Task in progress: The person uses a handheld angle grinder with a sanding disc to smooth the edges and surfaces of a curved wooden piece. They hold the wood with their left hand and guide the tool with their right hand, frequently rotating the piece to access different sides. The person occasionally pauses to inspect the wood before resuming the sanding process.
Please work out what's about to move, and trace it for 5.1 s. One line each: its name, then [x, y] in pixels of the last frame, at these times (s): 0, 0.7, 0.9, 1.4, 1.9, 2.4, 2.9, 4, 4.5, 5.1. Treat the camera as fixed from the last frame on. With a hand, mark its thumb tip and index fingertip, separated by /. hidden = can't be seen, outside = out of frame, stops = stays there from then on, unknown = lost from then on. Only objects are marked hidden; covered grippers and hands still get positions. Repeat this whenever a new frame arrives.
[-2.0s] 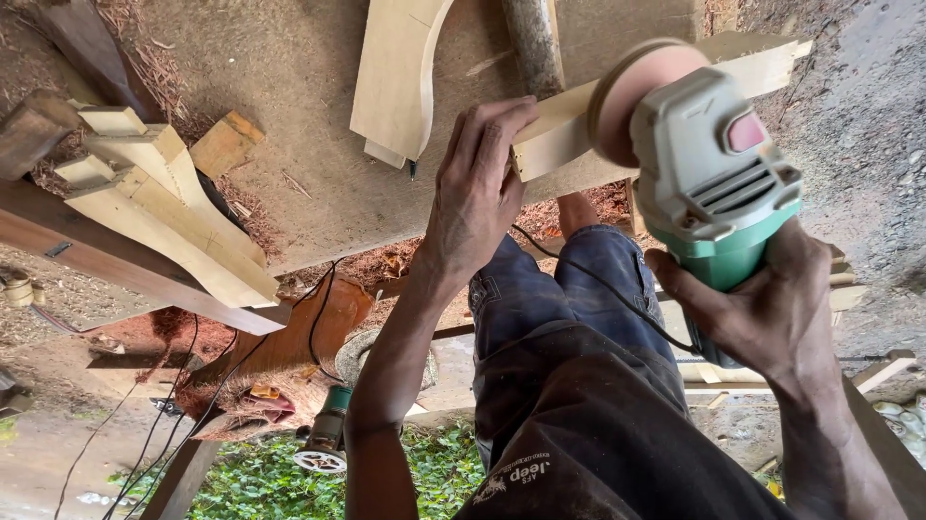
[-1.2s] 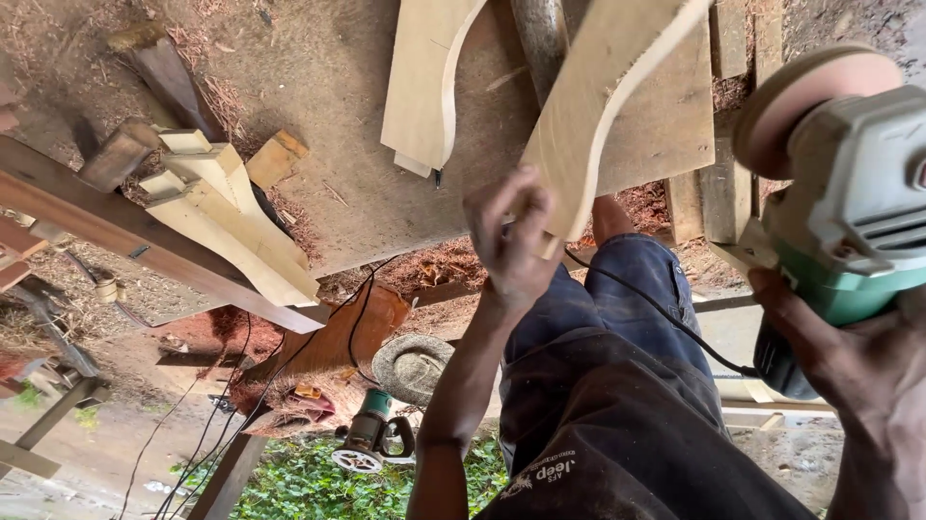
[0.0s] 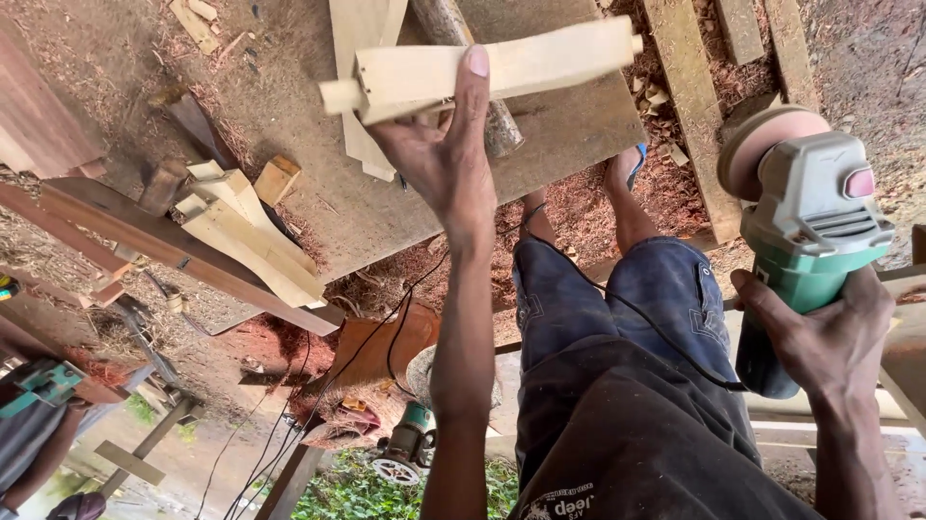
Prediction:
green and grey angle grinder: [803, 231] [803, 219] [785, 215] [726, 218] [653, 197] [612, 189] [647, 190] [639, 185] [588, 199] [617, 190]
curved pale wooden piece with tenons: [489, 69] [471, 68] [467, 68] [462, 118] [425, 124] [418, 125] [416, 122] [418, 117] stops
left hand: [477, 82]/[379, 58] [425, 111]/[386, 102] [425, 108]/[386, 96] [386, 134]/[336, 112] [395, 139]/[358, 137] stops
right hand: [739, 283]/[790, 285] [733, 266]/[778, 251] [718, 264]/[776, 232] [664, 276]/[720, 256] [596, 255]/[661, 246] [568, 248]/[633, 211] [596, 244]/[664, 237] [591, 241]/[659, 211] [546, 254]/[606, 229] [573, 241]/[653, 186]

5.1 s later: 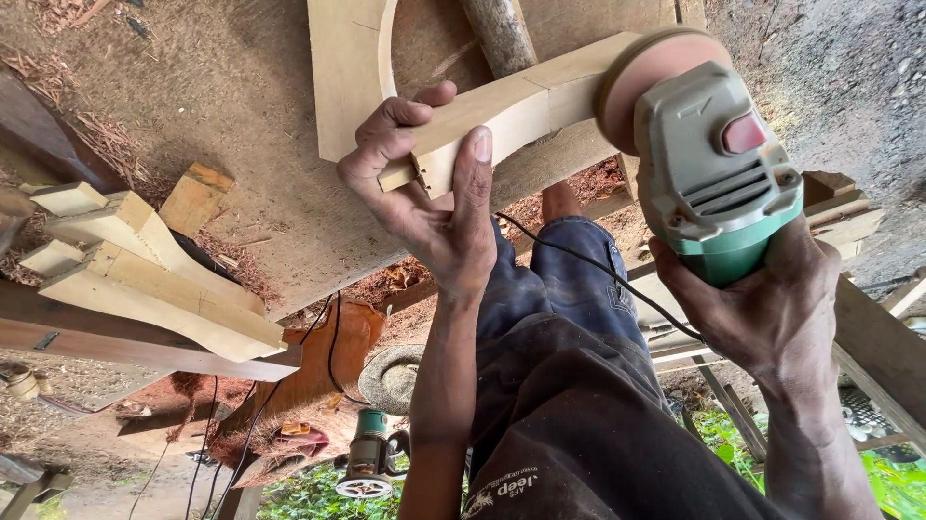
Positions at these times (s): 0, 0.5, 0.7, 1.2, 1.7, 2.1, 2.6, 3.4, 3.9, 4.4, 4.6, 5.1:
green and grey angle grinder: [712, 181] [750, 177] [704, 176] [741, 161] [674, 171] [733, 162] [726, 166] [717, 161] [738, 157] [754, 158] [777, 144] outside
curved pale wooden piece with tenons: [528, 104] [545, 107] [546, 102] [534, 91] [521, 96] [532, 87] [549, 88] [582, 79] [588, 75] [597, 75] [602, 75] [421, 206]
left hand: [474, 137]/[413, 138] [477, 139]/[417, 137] [478, 141]/[418, 140] [475, 133]/[412, 135] [468, 129]/[407, 127] [472, 132]/[409, 130] [475, 134]/[414, 129] [498, 122]/[438, 123] [505, 120]/[445, 120] [509, 123]/[449, 122] [508, 121]/[450, 117] [393, 277]/[360, 267]
right hand: [660, 244]/[752, 173] [686, 243]/[761, 222] [663, 243]/[733, 203] [676, 227]/[757, 196] [632, 244]/[697, 208] [678, 231]/[764, 167] [675, 234]/[753, 187] [694, 241]/[761, 157] [706, 233]/[771, 176] [712, 230]/[782, 181] [729, 228]/[806, 145] [906, 327]/[925, 305]

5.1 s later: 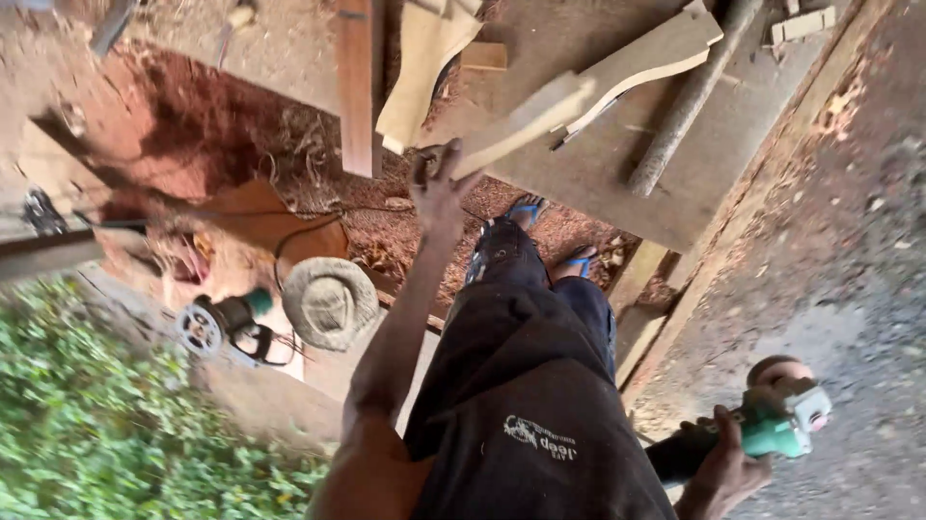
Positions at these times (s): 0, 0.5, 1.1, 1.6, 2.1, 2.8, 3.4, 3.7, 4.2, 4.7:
green and grey angle grinder: [760, 426] [859, 465] outside [711, 474] [687, 456] [704, 276] [666, 202] [646, 189] [643, 183] [665, 193]
curved pale wooden piece with tenons: [518, 127] [445, 118] [503, 51] outside [437, 1] stops
curved pale wooden piece with tenons: [644, 61] [644, 61] [644, 61] outside [531, 39] [601, 118] [592, 112] [580, 115] stops
left hand: [469, 167]/[458, 150] [433, 150]/[407, 150] [499, 109]/[474, 59] [491, 29]/outside [549, 1]/outside [549, 107]/[531, 107] [552, 102]/[536, 95] stops
right hand: [721, 406]/[739, 409] [809, 441]/[831, 426] [788, 497]/[784, 508] [674, 445]/[703, 440] [651, 429]/[686, 428] [658, 289]/[694, 295] [617, 220]/[660, 217] [600, 211]/[647, 209] [599, 204]/[657, 188] [623, 215]/[678, 205]

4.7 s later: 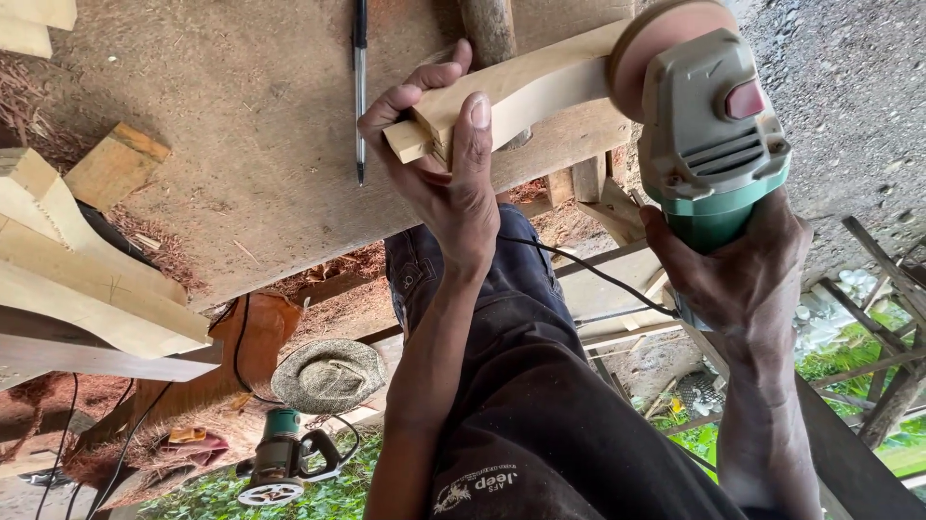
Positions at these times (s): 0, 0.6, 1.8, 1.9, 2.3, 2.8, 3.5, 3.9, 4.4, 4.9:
green and grey angle grinder: [706, 147] [700, 150] [642, 176] [648, 173] [683, 164] [740, 155] [744, 139] [743, 141] [790, 139] [789, 139]
curved pale wooden piece with tenons: [535, 84] [538, 85] [529, 90] [529, 89] [537, 86] [548, 79] [576, 72] [576, 75] [582, 77] [557, 87]
left hand: [472, 108]/[422, 96] [474, 106]/[428, 91] [474, 107]/[425, 99] [472, 107]/[426, 99] [474, 109]/[427, 96] [473, 103]/[433, 93] [495, 99]/[459, 90] [503, 99]/[469, 88] [512, 101]/[475, 91] [488, 100]/[448, 94]
right hand: [651, 213]/[729, 157] [647, 217]/[717, 167] [599, 241]/[656, 218] [606, 237]/[664, 205] [637, 221]/[718, 161] [678, 213]/[762, 154] [692, 202]/[760, 170] [706, 213]/[762, 163] [738, 196]/[806, 192] [742, 196]/[775, 186]

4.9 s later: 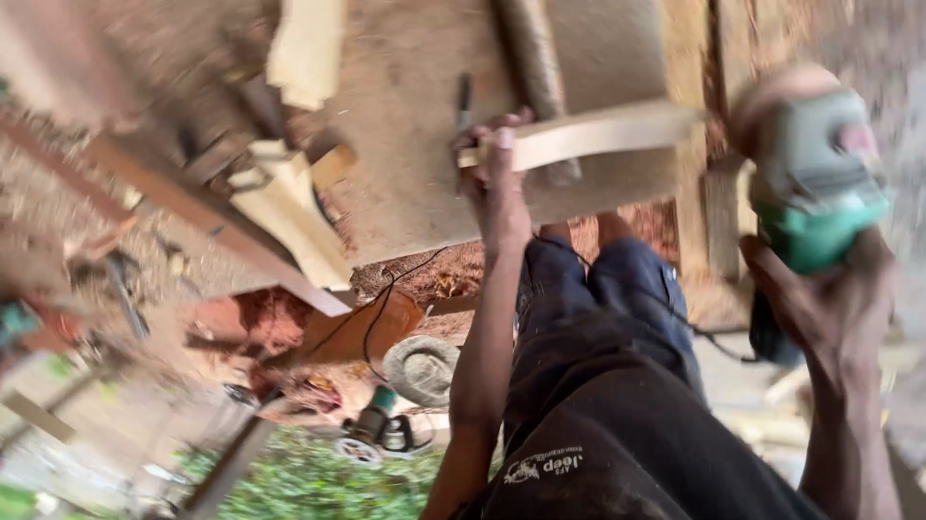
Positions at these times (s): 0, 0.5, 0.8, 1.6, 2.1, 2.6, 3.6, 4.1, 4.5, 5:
green and grey angle grinder: [807, 195] outside [924, 296] [797, 300] [744, 297] [721, 286] [727, 181] [720, 187] [741, 183] [756, 180]
curved pale wooden piece with tenons: [582, 137] hidden hidden [268, 33] stops
thick curved pale wooden piece with tenons: [287, 228] [287, 228] [295, 222] [595, 112] [581, 97] [579, 92] [552, 97] [555, 99] [559, 96] [564, 94]
left hand: [504, 139]/[488, 135] [291, 114]/[245, 125] [340, 243]/[283, 269] [542, 177]/[524, 144] [510, 152]/[493, 115] [527, 106]/[468, 83] [519, 98]/[462, 83] [521, 100]/[466, 85] [523, 99]/[468, 82] [527, 95]/[473, 83]
right hand: [750, 241]/[803, 240] [860, 314]/[904, 293] [860, 290]/[888, 277] [750, 322]/[787, 317] [693, 315]/[730, 319] [668, 308]/[709, 305] [670, 229]/[732, 222] [666, 237]/[744, 204] [678, 234]/[740, 233] [688, 228]/[737, 206]

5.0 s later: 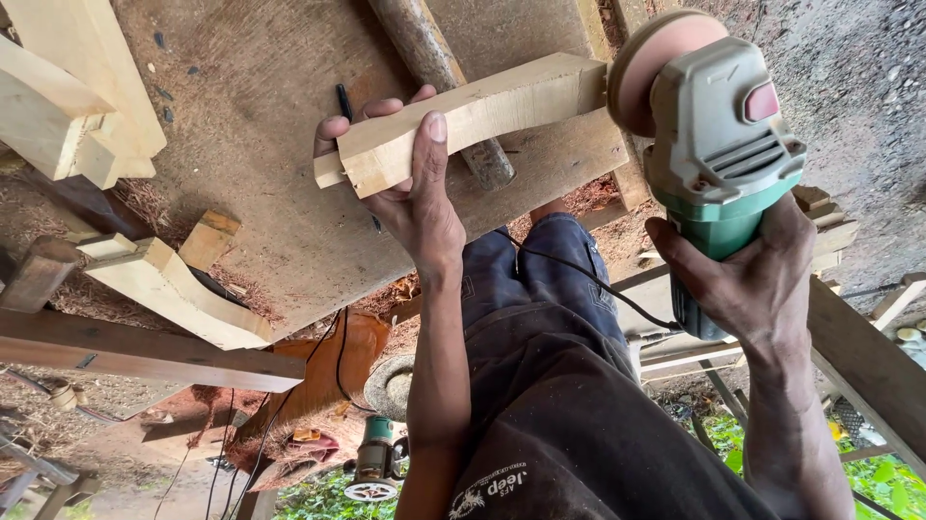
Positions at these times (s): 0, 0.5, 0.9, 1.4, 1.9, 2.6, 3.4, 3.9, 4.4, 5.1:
green and grey angle grinder: [721, 156] [711, 153] [716, 157] [738, 183] [790, 222] [707, 182] [658, 165] [720, 144] [722, 140] [737, 128]
thick curved pale wooden piece with tenons: [477, 113] [481, 111] [475, 115] [460, 124] [436, 110] [468, 143] [450, 155] [467, 145] [478, 139] [490, 128]
left hand: [430, 125]/[353, 127] [433, 126]/[356, 122] [429, 129]/[351, 130] [399, 170]/[305, 138] [340, 101]/[297, 122] [427, 166]/[348, 167] [426, 183]/[364, 200] [427, 175]/[365, 197] [432, 173]/[373, 191] [437, 168]/[381, 186]
right hand: [659, 228]/[704, 188] [654, 225]/[711, 193] [656, 224]/[726, 199] [658, 251]/[711, 201] [714, 270]/[757, 237] [653, 252]/[720, 209] [628, 239]/[703, 141] [665, 224]/[734, 173] [673, 214]/[735, 165] [688, 207]/[746, 173]

